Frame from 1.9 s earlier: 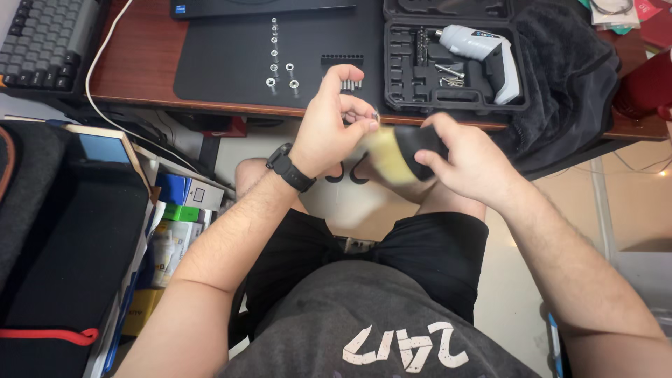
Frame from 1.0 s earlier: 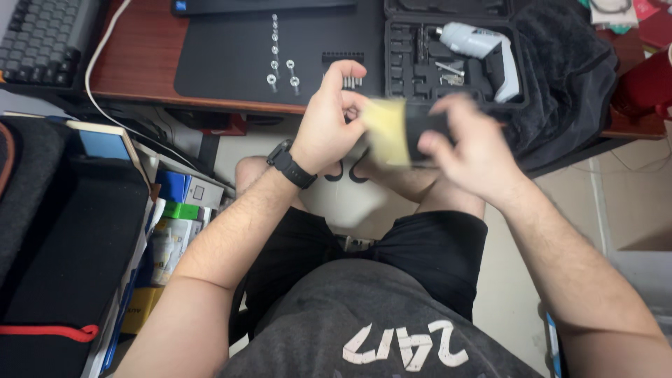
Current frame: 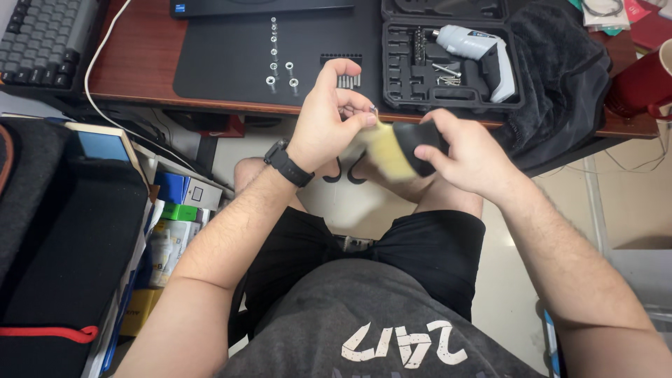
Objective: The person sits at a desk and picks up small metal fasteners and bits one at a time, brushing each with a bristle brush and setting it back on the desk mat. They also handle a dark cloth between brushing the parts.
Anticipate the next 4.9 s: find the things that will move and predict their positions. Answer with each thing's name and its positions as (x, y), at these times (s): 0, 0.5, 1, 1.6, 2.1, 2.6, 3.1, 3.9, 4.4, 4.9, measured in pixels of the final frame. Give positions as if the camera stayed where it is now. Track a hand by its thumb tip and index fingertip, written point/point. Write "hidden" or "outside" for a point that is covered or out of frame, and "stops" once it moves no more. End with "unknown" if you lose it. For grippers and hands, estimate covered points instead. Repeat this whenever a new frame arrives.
yellow-bristled brush with black handle: (404, 150) (423, 101) (415, 116) (444, 73) (435, 75) (463, 73) stops
dark gray cloth: (556, 84) (556, 84) (556, 84) (556, 84) (556, 84) (556, 84) (600, 102) (593, 105) (569, 100) hidden
small metal screwdriver bit: (374, 111) (372, 108) (372, 112) (374, 108) (380, 113) (405, 112) (484, 140) (528, 139) (515, 127) (492, 116)
left hand: (372, 116)/(359, 72) (371, 115)/(357, 71) (374, 118)/(373, 114) (378, 112)/(375, 109) (382, 117)/(380, 111) (402, 117)/(408, 108) (479, 143)/(486, 140) (522, 143)/(528, 136) (515, 133)/(523, 126) (491, 121)/(499, 118)
right hand: (419, 154)/(425, 130) (439, 111)/(458, 85) (433, 123)/(447, 98) (456, 75)/(476, 49) (451, 59)/(472, 57) (529, 145)/(542, 150) (544, 162)/(543, 153) (542, 151)/(540, 148) (586, 113)/(594, 117) unknown

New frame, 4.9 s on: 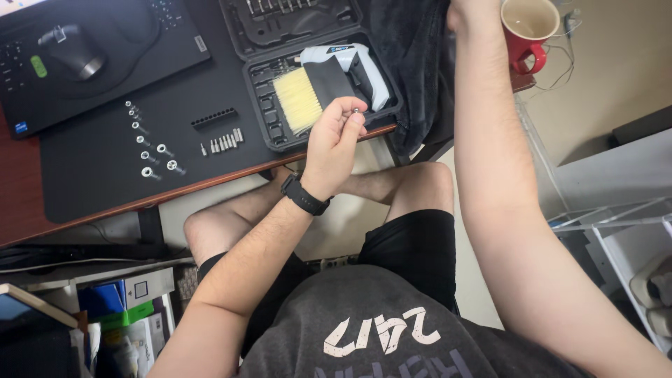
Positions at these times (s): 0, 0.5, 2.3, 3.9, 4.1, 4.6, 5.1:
dark gray cloth: hidden hidden (439, 61) (424, 40) (418, 53) (411, 64) (409, 58)
small metal screwdriver bit: (357, 111) hidden hidden hidden hidden (396, 106) (399, 110)
left hand: (358, 117)/(365, 111) (407, 56)/(369, 32) (396, 28)/(406, 16) unknown

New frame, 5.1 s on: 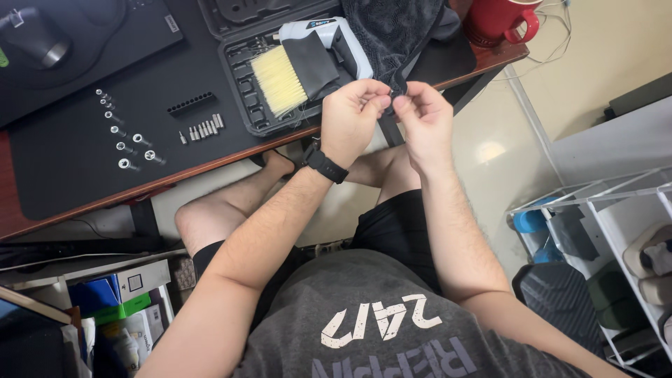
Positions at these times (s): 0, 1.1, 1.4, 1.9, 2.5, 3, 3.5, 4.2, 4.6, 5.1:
small metal screwdriver bit: (390, 94) hidden hidden (391, 82) (395, 83) (397, 82) stops
left hand: (386, 96)/(389, 90) (376, 90)/(389, 79) (385, 95)/(393, 65) (386, 91)/(395, 70) (396, 87)/(398, 80) (392, 85)/(396, 75) (391, 86)/(395, 76) (391, 74)/(392, 73) (389, 81)/(397, 85) (391, 83)/(396, 87)
right hand: (396, 98)/(394, 88) (400, 86)/(400, 84) (400, 92)/(403, 88) (403, 86)/(401, 82) (410, 82)/(406, 78) (404, 85)/(400, 84) (403, 83)/(401, 81) (409, 83)/(410, 83) (408, 80)/(408, 80) (406, 79)/(404, 78)

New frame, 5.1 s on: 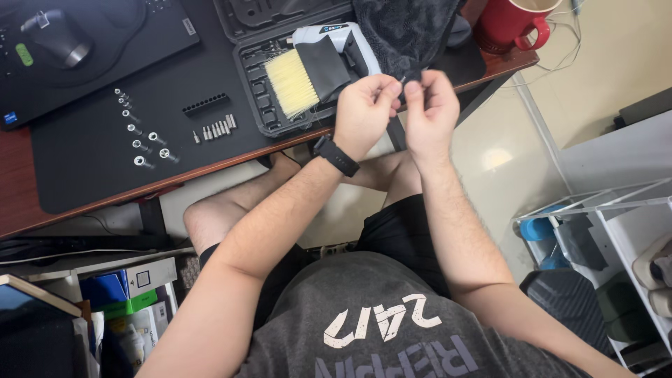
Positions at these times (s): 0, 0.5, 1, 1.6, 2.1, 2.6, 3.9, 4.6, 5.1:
dark gray cloth: (405, 34) (411, 25) (406, 22) (406, 23) (407, 19) (409, 28) (402, 24) stops
left hand: (399, 85)/(404, 90) (403, 90)/(404, 90) (396, 82)/(399, 76) (397, 75)/(401, 67) (395, 78)/(400, 71) (397, 64)/(400, 55) (396, 70)/(400, 63) (388, 76)/(391, 72) (386, 77)/(391, 66)

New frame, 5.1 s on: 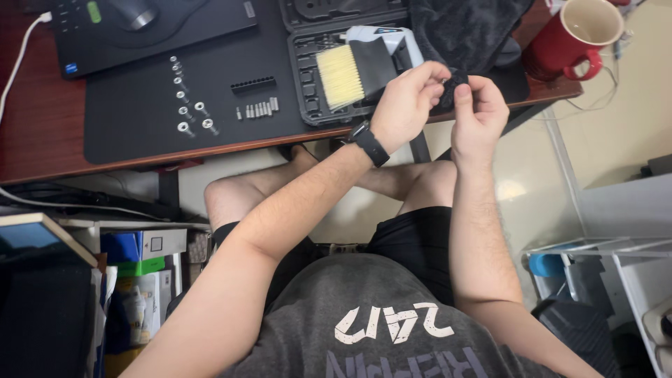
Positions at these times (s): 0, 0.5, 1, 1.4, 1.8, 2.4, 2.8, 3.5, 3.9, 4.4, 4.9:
small metal screwdriver bit: (445, 81) (447, 91) (450, 100) hidden hidden hidden hidden (274, 72) stops
black computer mouse: (130, 9) (130, 9) (130, 9) (130, 9) (130, 9) (130, 9) (130, 9) (130, 9) (130, 9) outside outside
left hand: (438, 85)/(444, 75) (443, 95)/(443, 93) (445, 102)/(444, 97) (433, 93)/(432, 83) (267, 59)/(266, 49) (265, 74)/(267, 68) (267, 76)/(271, 71) (220, 67)/(202, 42) (72, 75)/(24, 58) (68, 82)/(26, 68) (87, 78)/(48, 61)
right hand: (460, 85)/(458, 82) (457, 90)/(458, 86) (460, 87)/(455, 83) (448, 98)/(446, 91) (450, 94)/(461, 74) (411, 99)/(420, 85) (404, 98)/(413, 86) unknown

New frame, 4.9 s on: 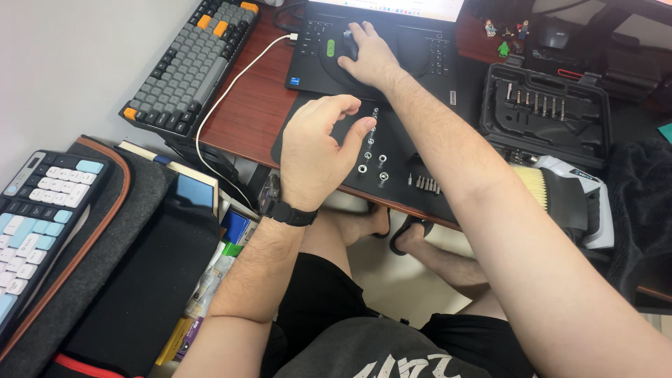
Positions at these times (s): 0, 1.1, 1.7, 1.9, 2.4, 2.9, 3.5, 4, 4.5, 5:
yellow-bristled brush with black handle: (548, 195) (548, 195) (548, 195) (548, 195) (548, 195) (548, 195) (543, 190) (538, 194) (568, 191) (598, 235)
dark gray cloth: (640, 210) (640, 210) (640, 210) (617, 194) (667, 204) stops
black computer mouse: (351, 43) (356, 59) stops
left hand: (371, 122)/(357, 103) (387, 127)/(376, 110) (530, 202)/(532, 176) (549, 211)/(553, 184) (519, 176)/(520, 161) (454, 136)/(456, 130) (438, 171)/(435, 165) (440, 188)/(443, 180) (473, 183)/(480, 180) (507, 204)/(515, 177)
right hand: (343, 64)/(354, 23) (342, 58)/(368, 5) (637, 114)/(655, 115) (613, 136)/(645, 147) outside (601, 213)/(604, 221) (557, 181)/(567, 192) (556, 183)/(565, 186) (579, 190)/(578, 187) (568, 249)/(589, 232)

